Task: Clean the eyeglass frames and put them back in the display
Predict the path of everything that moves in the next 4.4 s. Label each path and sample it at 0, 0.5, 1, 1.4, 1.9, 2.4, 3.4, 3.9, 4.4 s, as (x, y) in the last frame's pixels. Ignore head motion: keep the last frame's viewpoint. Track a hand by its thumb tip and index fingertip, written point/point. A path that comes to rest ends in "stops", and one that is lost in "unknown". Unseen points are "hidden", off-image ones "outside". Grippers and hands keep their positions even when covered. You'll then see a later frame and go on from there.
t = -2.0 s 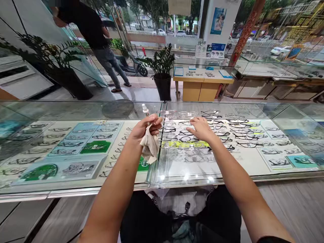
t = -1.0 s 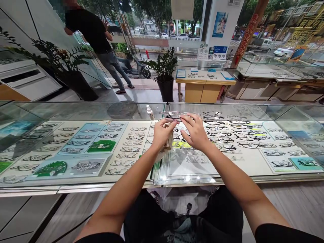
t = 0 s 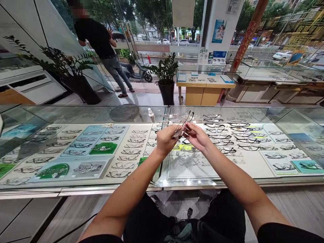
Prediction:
beige cleaning cloth: (177, 134) (168, 143) (165, 146) (162, 146) (158, 142) (159, 142) (159, 143) (156, 141) hidden
black half-rim eyeglasses: (185, 124) (185, 128) (185, 127) (189, 127) (188, 125) (188, 122) (206, 111) stops
left hand: (182, 131)/(183, 129) (184, 129)/(182, 129) (183, 130)/(180, 130) (173, 124)/(174, 123) (155, 111)/(161, 112) (183, 135)/(187, 131) (155, 113)/(146, 110) (153, 117)/(151, 116) unknown
right hand: (187, 123)/(186, 124) (186, 128)/(188, 130) (187, 127)/(189, 130) (190, 126)/(192, 129) (191, 125)/(191, 127) (194, 123)/(193, 124) (208, 113)/(208, 115) (208, 113)/(208, 115) (213, 110)/(212, 111)

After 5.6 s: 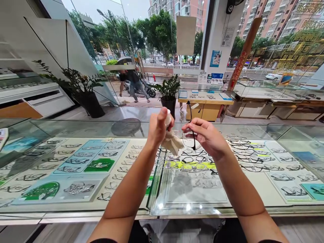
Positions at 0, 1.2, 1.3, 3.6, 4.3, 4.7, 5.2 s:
beige cleaning cloth: (172, 142) (169, 150) (168, 152) (137, 134) (176, 141) (183, 148) (192, 146)
small white spray bottle: (168, 119) (173, 130) (174, 131) (151, 132) stops
black half-rim eyeglasses: (191, 126) (197, 120) (197, 121) (197, 121) (197, 126) (192, 125) (213, 116)
left hand: (162, 105)/(171, 128) (188, 124)/(175, 139) (190, 126)/(175, 140) (137, 113)/(136, 99) (175, 121)/(180, 99) (183, 126)/(183, 103) (195, 129)/(195, 125)
right hand: (189, 124)/(190, 128) (196, 118)/(195, 122) (196, 118)/(195, 123) (198, 117)/(197, 122) (198, 124)/(198, 129) (193, 123)/(190, 128) (217, 113)/(212, 119)

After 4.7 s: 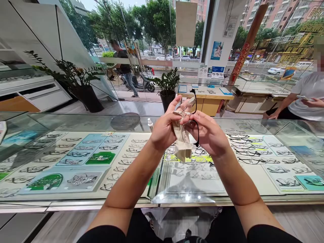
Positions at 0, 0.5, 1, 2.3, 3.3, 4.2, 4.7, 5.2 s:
beige cleaning cloth: (182, 140) (190, 138) (187, 134) (176, 134) (190, 136) (180, 132) (180, 133) (183, 135)
black half-rim eyeglasses: (191, 117) (213, 108) (221, 104) (196, 110) (198, 104) (186, 101) (188, 102) (192, 101)
left hand: (182, 119)/(182, 95) (194, 121)/(194, 118) (184, 127)/(178, 128) (188, 113)/(180, 119) (200, 119)/(194, 122) (186, 115)/(186, 119) (187, 116)/(186, 120) (192, 118)/(188, 117)
right hand: (192, 114)/(189, 120) (216, 104)/(212, 111) (225, 100)/(221, 106) (196, 107)/(195, 112) (194, 105)/(192, 108) unknown

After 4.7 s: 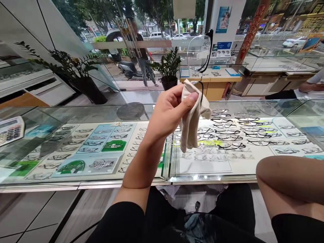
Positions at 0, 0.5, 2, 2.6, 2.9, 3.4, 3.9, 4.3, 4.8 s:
beige cleaning cloth: (192, 113) (195, 115) (196, 139) (194, 133) (193, 132) (191, 136) (187, 139) (191, 136) (178, 124)
black half-rim eyeglasses: (201, 74) (206, 73) (201, 117) (202, 122) (198, 126) (197, 128) (193, 130) (196, 128) (205, 117)
left hand: (201, 92)/(197, 99) (207, 93)/(201, 95) (200, 121)/(199, 124) (191, 115)/(189, 125) (193, 119)/(192, 123) (191, 117)/(191, 126) (190, 116)/(190, 127) (196, 120)/(193, 124) (175, 110)/(177, 112)

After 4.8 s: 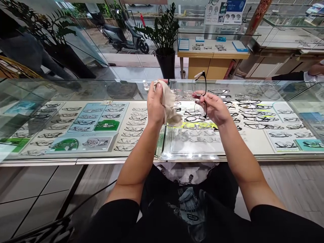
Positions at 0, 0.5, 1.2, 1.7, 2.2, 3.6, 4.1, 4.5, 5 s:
beige cleaning cloth: (169, 103) (175, 108) (168, 101) (167, 101) hidden (168, 101) stops
black half-rim eyeglasses: (200, 95) (198, 104) (189, 91) stops
left hand: (163, 84)/(167, 88) (196, 113)/(188, 90) (186, 100)/(168, 83) (184, 95)/(167, 85) unknown
right hand: (202, 97)/(200, 104) (200, 104)/(199, 111) (221, 86)/(217, 92) (201, 97)/(207, 85) (202, 98)/(209, 84) (203, 99)/(208, 87) (203, 99)/(209, 87) (203, 98)/(208, 87) (205, 97)/(208, 84)

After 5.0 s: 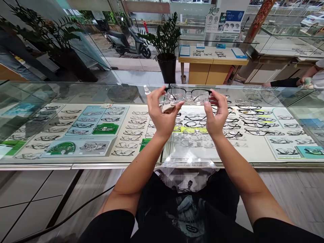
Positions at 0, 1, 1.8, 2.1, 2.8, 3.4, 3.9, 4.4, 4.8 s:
beige cleaning cloth: (169, 109) (169, 106) (177, 123) (177, 129) (166, 114) (159, 113) (156, 112) (156, 114) (169, 123)
black half-rim eyeglasses: (189, 95) (191, 97) (194, 101) (197, 102) (197, 103) hidden hidden hidden hidden
left hand: (184, 103)/(166, 87) (186, 105)/(168, 85) (183, 99)/(185, 105) (187, 101)/(189, 112) (148, 83)/(158, 94) (130, 81)/(148, 91) (127, 81)/(146, 91) (127, 81)/(149, 92) (181, 100)/(178, 106)
right hand: (206, 103)/(209, 91) (213, 96)/(209, 96) (197, 109)/(194, 107) (196, 110)/(196, 109) (199, 107)/(197, 109) (197, 112)/(196, 115) (198, 107)/(198, 110) unknown

